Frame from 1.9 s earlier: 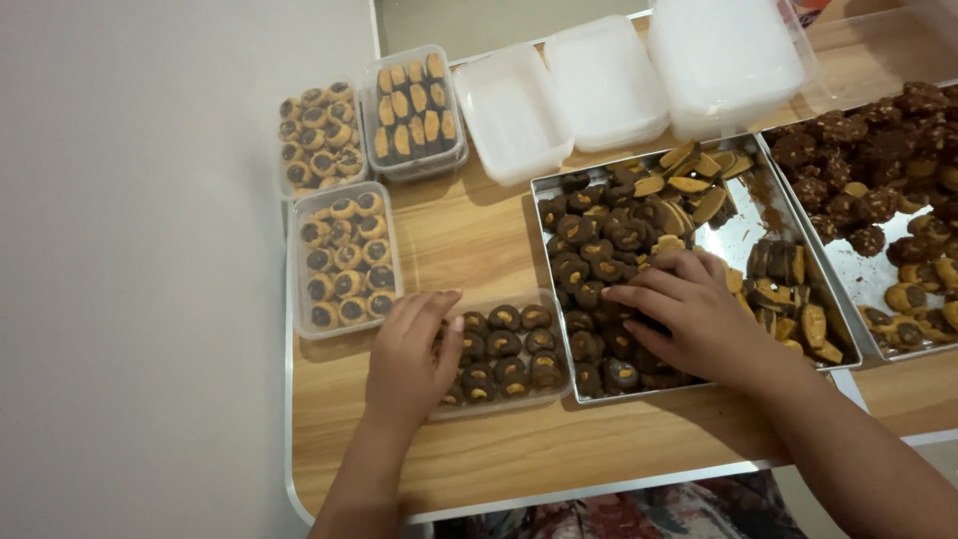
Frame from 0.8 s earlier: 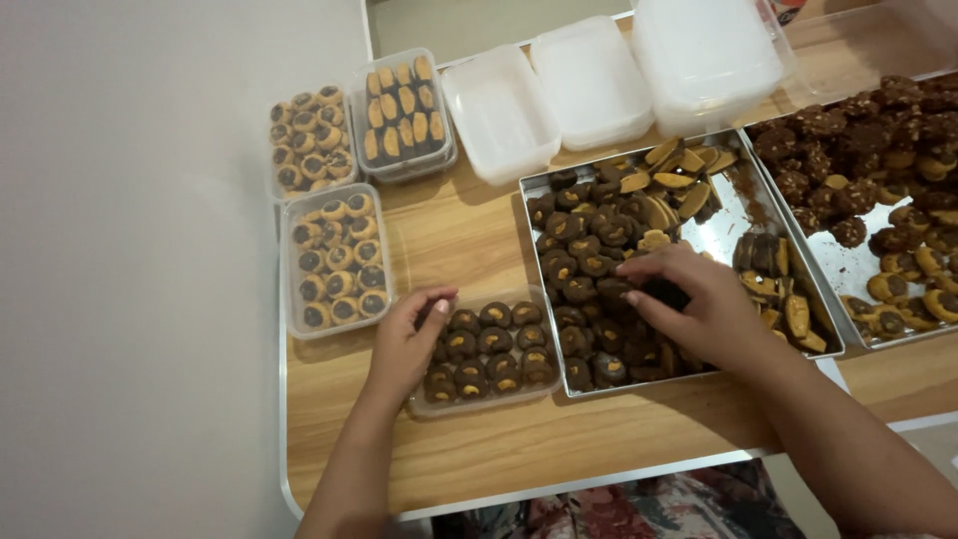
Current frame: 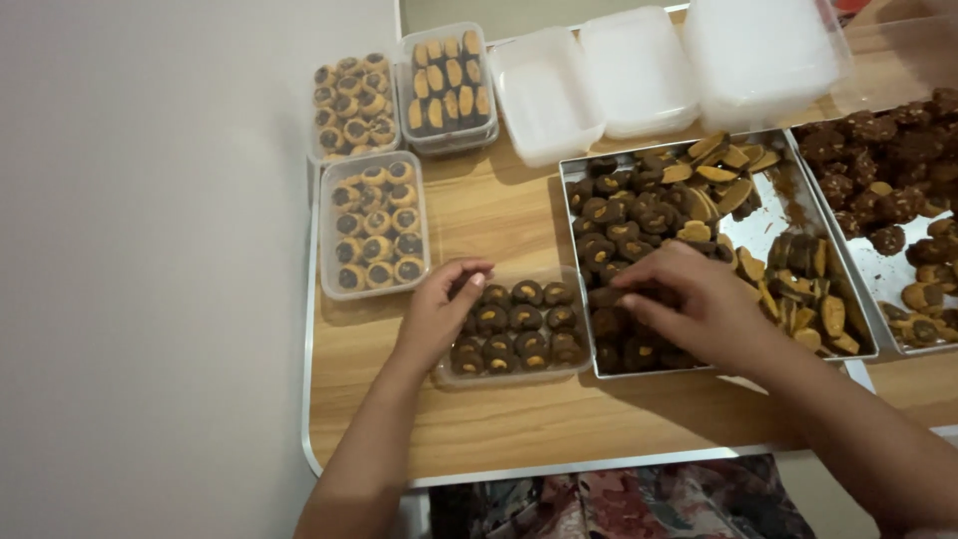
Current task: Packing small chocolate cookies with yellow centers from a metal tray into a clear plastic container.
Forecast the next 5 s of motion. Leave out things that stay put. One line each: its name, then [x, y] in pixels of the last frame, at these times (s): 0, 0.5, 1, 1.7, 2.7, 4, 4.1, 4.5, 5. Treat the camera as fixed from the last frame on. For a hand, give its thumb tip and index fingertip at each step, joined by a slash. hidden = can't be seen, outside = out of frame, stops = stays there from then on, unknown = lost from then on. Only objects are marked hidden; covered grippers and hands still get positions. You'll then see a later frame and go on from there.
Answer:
round chocolate cookie with yellow center: [618, 296] [554, 313] [552, 319] [560, 318] stops
round chocolate cookie with yellow center: hidden hidden hidden hidden hidden [633, 300] [635, 295] [640, 279] [633, 283]
right hand: [624, 303]/[616, 281] [564, 320]/[560, 312] [560, 332]/[563, 311] [624, 253]/[629, 240] [645, 339]/[630, 305] [646, 315]/[632, 290] [648, 310]/[635, 283] [648, 294]/[637, 265] [641, 300]/[631, 271]

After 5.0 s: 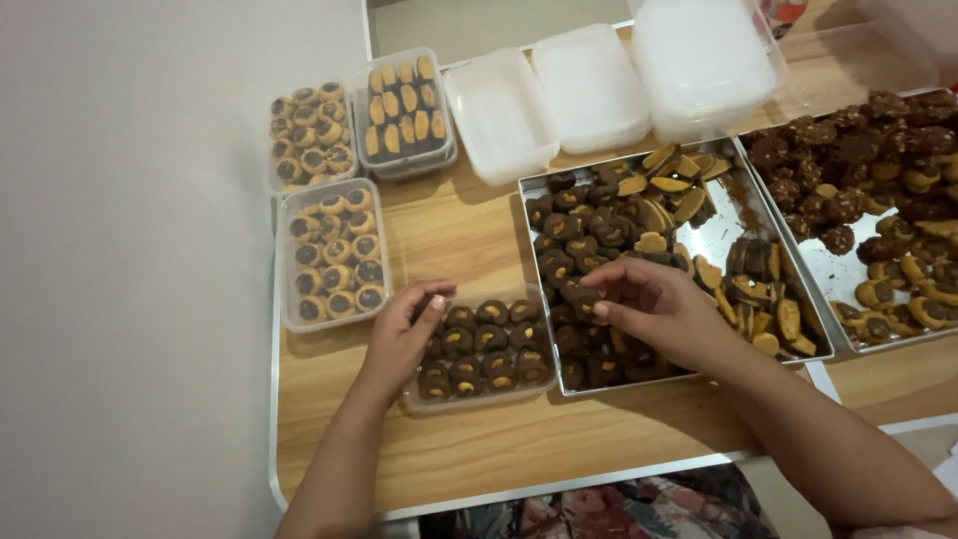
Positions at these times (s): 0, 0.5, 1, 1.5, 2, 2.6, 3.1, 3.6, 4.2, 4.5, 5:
round chocolate cookie with yellow center: [588, 296] [536, 332] [439, 353] [429, 360] [427, 363] [425, 360] [426, 346] stops
left hand: [440, 296]/[456, 285] [387, 288]/[446, 279] [385, 284]/[446, 278] [389, 287]/[446, 281] [395, 286]/[448, 281] [392, 286]/[446, 281] [393, 290]/[447, 281] [395, 289]/[447, 281] [389, 291]/[446, 284] [392, 290]/[446, 283] [397, 291]/[447, 284]
right hand: [597, 313]/[586, 285] [548, 337]/[533, 314] [448, 364]/[439, 350] [436, 367]/[432, 355] [430, 375]/[432, 357] [432, 377]/[436, 359] [580, 280]/[575, 269] [611, 283]/[609, 274] [652, 261]/[642, 237] [626, 302]/[612, 294] [598, 340]/[607, 336]

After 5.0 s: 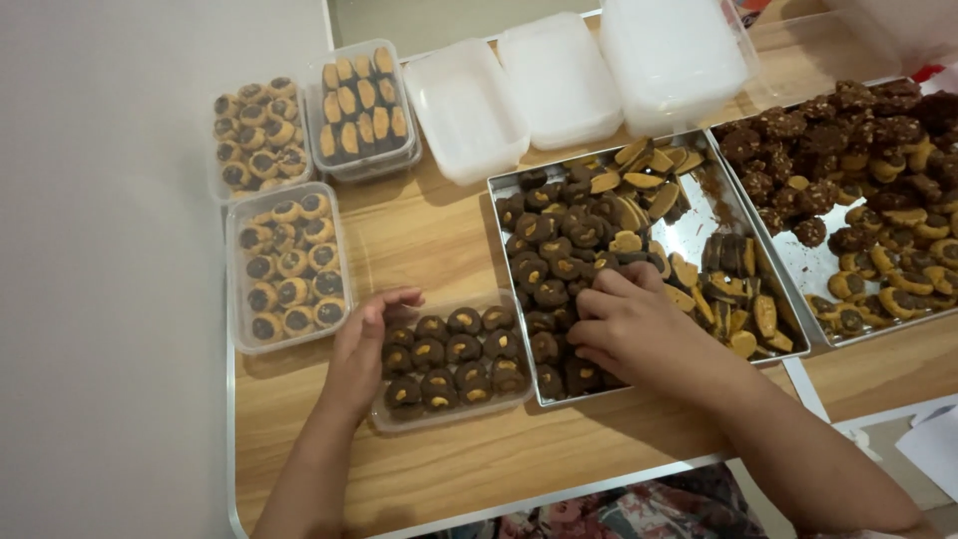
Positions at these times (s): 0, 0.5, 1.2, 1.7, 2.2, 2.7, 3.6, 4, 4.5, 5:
round chocolate cookie with yellow center: hidden hidden hidden hidden hidden [581, 316] [613, 275] [634, 248] stops
left hand: [362, 306]/[416, 294] [381, 304]/[417, 292] [400, 311]/[420, 292] stops
right hand: [576, 346]/[586, 342] [588, 349]/[575, 329] [584, 349]/[567, 326] [581, 345]/[577, 327] [580, 349]/[579, 337] [586, 333]/[591, 310] [597, 287]/[599, 266] [627, 267]/[642, 252] [623, 271]/[647, 250] [629, 267]/[642, 244]

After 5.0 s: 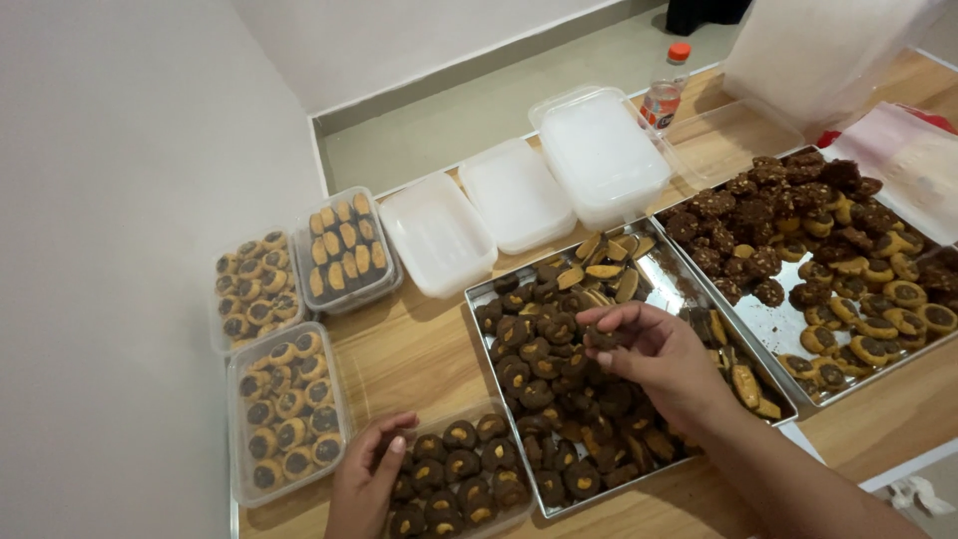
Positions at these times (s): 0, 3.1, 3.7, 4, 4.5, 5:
round chocolate cookie with yellow center: [605, 338] [916, 366] [909, 367] [905, 362] [717, 311] [601, 342]
right hand: [599, 359]/[606, 336] [895, 368]/[911, 358] [888, 367]/[904, 353] [882, 361]/[897, 347] [705, 324]/[702, 290] [597, 359]/[583, 330]

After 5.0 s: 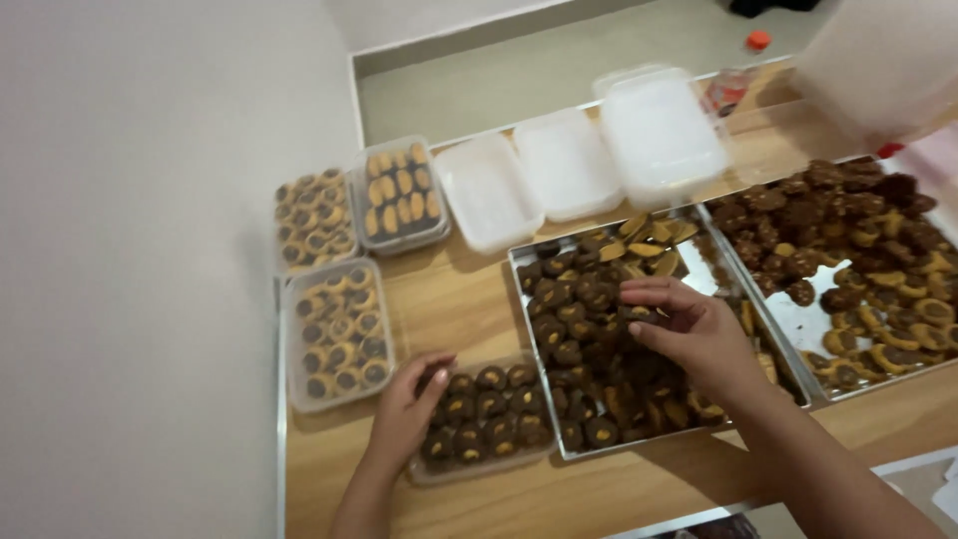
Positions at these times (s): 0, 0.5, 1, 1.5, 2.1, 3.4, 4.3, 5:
round chocolate cookie with yellow center: [639, 314] [542, 371] [522, 392] [533, 383] [493, 417] [472, 431] [489, 404] [489, 404]
right hand: [632, 329]/[623, 301] [536, 387]/[523, 362] [517, 409]/[499, 384] [533, 405]/[509, 377] [491, 435]/[470, 412] [472, 443]/[459, 426] [542, 383]/[526, 346] [621, 380]/[613, 361]

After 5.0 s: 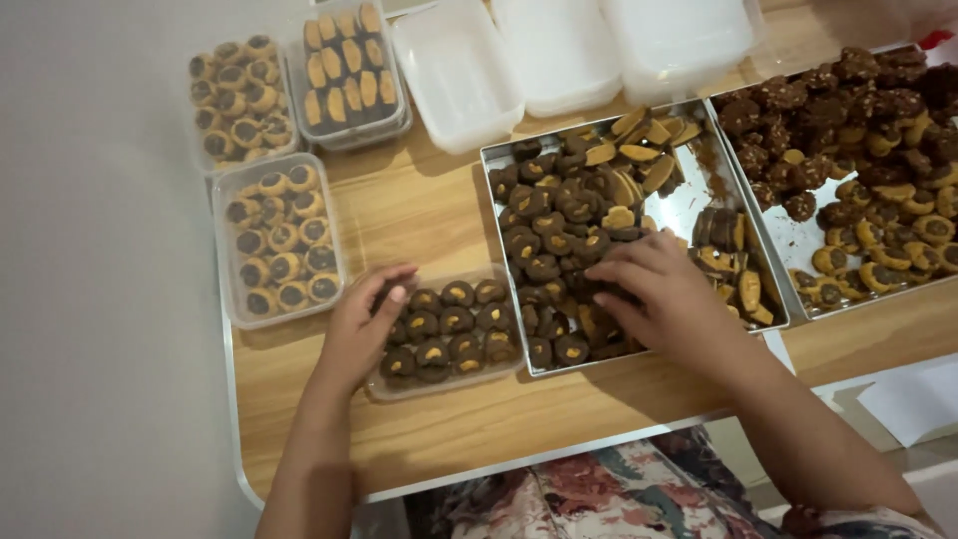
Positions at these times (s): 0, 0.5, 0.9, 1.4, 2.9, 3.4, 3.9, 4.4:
round chocolate cookie with yellow center: hidden hidden hidden hidden [563, 346] [483, 341] [460, 349] [467, 347]
right hand: [597, 297]/[590, 277] [568, 354]/[561, 334] [579, 353]/[568, 335] [620, 282]/[619, 267] [574, 352]/[576, 341] [485, 345]/[485, 335] [464, 345]/[465, 339] [476, 349]/[471, 341]

